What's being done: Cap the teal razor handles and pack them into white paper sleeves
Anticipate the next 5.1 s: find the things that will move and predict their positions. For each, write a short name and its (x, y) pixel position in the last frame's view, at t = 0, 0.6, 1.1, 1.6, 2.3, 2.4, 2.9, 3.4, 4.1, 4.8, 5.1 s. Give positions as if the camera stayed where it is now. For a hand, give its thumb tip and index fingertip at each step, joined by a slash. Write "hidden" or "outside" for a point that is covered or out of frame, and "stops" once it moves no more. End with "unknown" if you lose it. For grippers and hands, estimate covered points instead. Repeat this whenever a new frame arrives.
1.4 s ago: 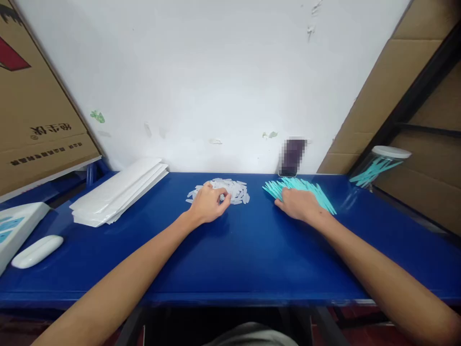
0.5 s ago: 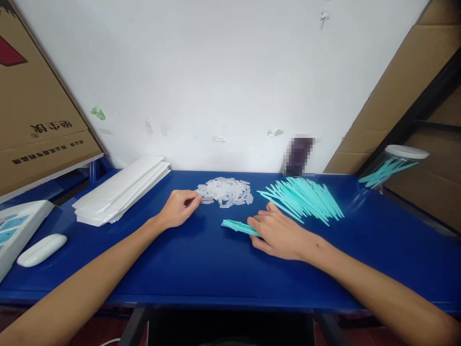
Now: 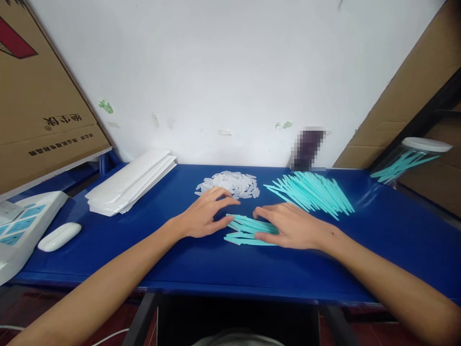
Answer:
left hand: (233, 220)/(241, 206) (240, 248)/(249, 212) (239, 245)/(247, 208) (238, 230)/(246, 206) (238, 224)/(245, 205) (237, 222)/(246, 204) (237, 224)/(246, 206) (237, 224)/(246, 206) (235, 226)/(244, 219) (235, 223)/(244, 213) (236, 230)/(245, 218)
right hand: (255, 236)/(259, 224) (251, 235)/(247, 220) (252, 231)/(248, 216) (252, 230)/(249, 216) (253, 221)/(254, 215) (253, 222)/(252, 213) (253, 228)/(252, 213) (249, 229)/(250, 210) (255, 216)/(251, 212) (255, 215)/(246, 213) (253, 217)/(241, 210)

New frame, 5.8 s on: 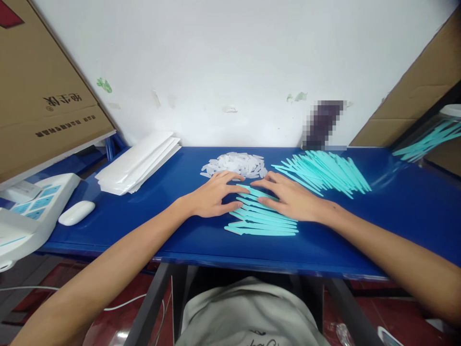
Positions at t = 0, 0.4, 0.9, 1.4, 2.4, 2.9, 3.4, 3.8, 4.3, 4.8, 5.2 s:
teal razor handle: hidden hidden hidden hidden hidden (257, 194) (263, 184) (268, 178) (265, 183) (264, 179) (264, 179)
translucent razor cap: hidden hidden hidden hidden hidden hidden hidden (237, 178) (240, 182) (243, 178) (248, 179)
left hand: (243, 207)/(251, 195) (243, 205)/(251, 192) (243, 203)/(253, 191) (243, 203)/(253, 192) (244, 208)/(252, 191) (244, 206)/(251, 192) (225, 172)/(226, 175) (235, 181)/(237, 180) (237, 182)/(238, 184) (243, 181)/(240, 181) (249, 181)/(244, 182)
right hand: (258, 197)/(250, 185) (256, 201)/(250, 186) (254, 212)/(250, 187) (256, 204)/(250, 186) (257, 228)/(247, 185) (261, 197)/(257, 195) (267, 187)/(271, 190) (272, 180)/(273, 184) (269, 185)/(265, 186) (267, 181)/(262, 181) (267, 183)/(261, 181)

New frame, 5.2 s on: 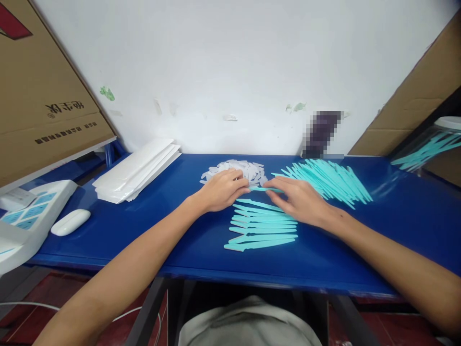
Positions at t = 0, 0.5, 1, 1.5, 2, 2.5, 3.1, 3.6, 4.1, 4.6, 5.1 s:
teal razor handle: (265, 189) (263, 202) stops
teal razor handle: hidden (261, 203) (261, 204) (266, 183) (267, 180) (264, 190) (269, 192) (264, 199) stops
translucent razor cap: hidden hidden hidden (231, 172) (235, 171) (247, 183) (252, 185) (246, 195) stops
left hand: (250, 190)/(244, 191) (227, 184)/(235, 183) (237, 181)/(240, 180) (233, 173)/(233, 173) (236, 170)/(238, 168) (246, 184)/(250, 184) (226, 186)/(230, 189) (232, 192)/(233, 194) (228, 191)/(229, 191) (232, 185)/(237, 183) (233, 186)/(235, 187)
right hand: (268, 192)/(262, 190) (268, 195)/(270, 195) (267, 207)/(270, 209) (273, 189)/(275, 193) (275, 183)/(272, 186) (269, 194)/(269, 197) (274, 195)/(277, 200) (274, 199)/(280, 198) (265, 211)/(268, 214) (273, 210)/(274, 216) (277, 211)/(276, 213)

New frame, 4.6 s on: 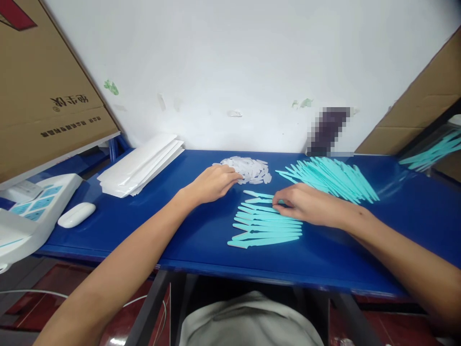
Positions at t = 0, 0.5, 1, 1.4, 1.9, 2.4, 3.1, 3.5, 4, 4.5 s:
teal razor handle: (267, 209) (269, 206) (275, 192) (275, 184) (273, 183) (272, 192) (270, 196) (270, 196) hidden hidden
teal razor handle: hidden hidden hidden (267, 213) (267, 213) (267, 213) (266, 213) (267, 212) (272, 186) (268, 176)
translucent razor cap: hidden hidden (242, 179) (245, 179) (250, 179) (254, 188) hidden hidden hidden hidden
left hand: (236, 181)/(240, 180) (236, 183)/(238, 183) (239, 180)/(240, 179) (241, 180)/(241, 180) (247, 181)/(247, 176) (244, 188)/(252, 181) (234, 187)/(236, 188) (238, 180)/(246, 176) (237, 171)/(243, 169) (242, 179)/(237, 181)
right hand: (277, 207)/(278, 213) (281, 208)/(279, 211) (282, 193)/(286, 198) (286, 187)/(290, 192) (287, 184)/(289, 190) (279, 195)/(282, 201) (278, 215)/(277, 218) (280, 215)/(278, 215) (282, 197)/(284, 199) (286, 180)/(278, 180)

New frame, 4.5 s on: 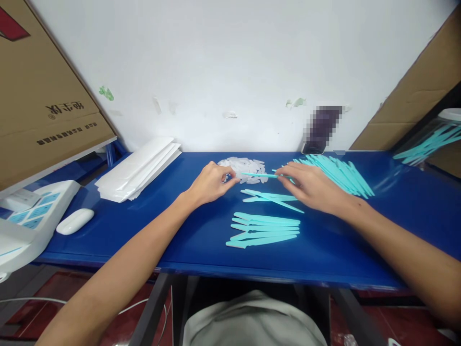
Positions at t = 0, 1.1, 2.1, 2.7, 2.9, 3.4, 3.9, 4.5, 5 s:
teal razor handle: hidden (269, 209) (265, 192) (262, 189) (263, 189) (267, 194) (267, 194) hidden hidden
teal razor handle: hidden hidden (264, 217) (264, 217) (264, 217) (264, 217) (264, 217) (271, 195) (268, 188)
translucent razor cap: hidden (215, 175) (235, 192) (239, 189) (245, 188) hidden hidden hidden hidden
left hand: (239, 180)/(234, 181) (215, 172)/(206, 179) (226, 194)/(227, 198) (232, 190)/(234, 192) (243, 188)/(243, 190) (219, 181)/(225, 179) (227, 180)/(227, 179) (238, 184)/(238, 179) (241, 183)/(241, 180)
right hand: (282, 179)/(275, 179) (275, 210)/(279, 212) (277, 193)/(272, 194) (275, 191)/(270, 192) (275, 189)/(271, 191) (272, 205)/(277, 207) (274, 217)/(274, 220) (277, 202)/(278, 206) (281, 194)/(281, 198)

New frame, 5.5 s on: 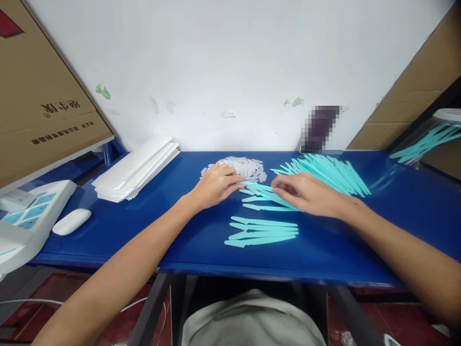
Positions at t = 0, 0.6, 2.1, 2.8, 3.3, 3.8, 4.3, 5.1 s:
teal razor handle: (261, 222) (261, 222) (267, 197) (261, 177) (261, 186) (267, 197) hidden hidden
translucent razor cap: hidden hidden (234, 174) (239, 176) (246, 185) hidden hidden hidden
left hand: (243, 187)/(244, 182) (219, 181)/(215, 179) (230, 176)/(234, 175) (241, 180)/(233, 178) (250, 188)/(243, 187) (204, 175)/(209, 176) (214, 182)/(223, 185) (226, 188)/(230, 189)
right hand: (274, 191)/(274, 195) (271, 200)/(270, 190) (273, 206)/(277, 209) (278, 181)/(272, 179) (275, 187)/(271, 190) (273, 204)/(279, 209) (270, 229)/(271, 226) (275, 219)/(278, 226)

